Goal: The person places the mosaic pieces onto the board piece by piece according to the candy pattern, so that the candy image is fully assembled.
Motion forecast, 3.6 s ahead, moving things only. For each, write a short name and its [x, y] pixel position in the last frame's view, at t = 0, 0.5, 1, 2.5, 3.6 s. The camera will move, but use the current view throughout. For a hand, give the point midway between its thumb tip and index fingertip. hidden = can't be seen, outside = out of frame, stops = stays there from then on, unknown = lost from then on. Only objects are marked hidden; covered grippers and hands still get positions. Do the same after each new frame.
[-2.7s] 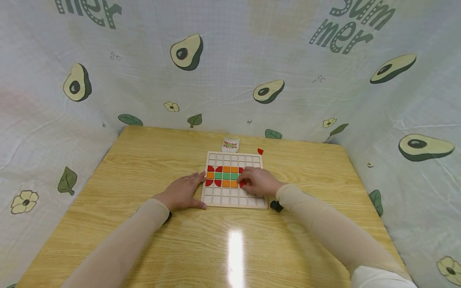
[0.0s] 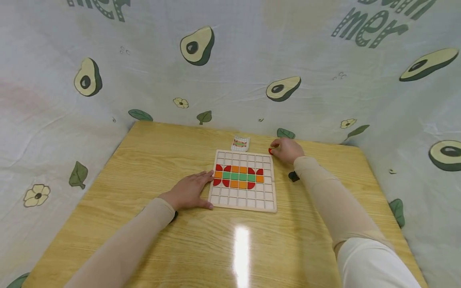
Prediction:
red quarter-circle mosaic piece: [271, 150] [273, 152] [279, 161] [281, 178] hidden
right hand: [274, 150] [277, 153] [282, 163] [283, 181] unknown

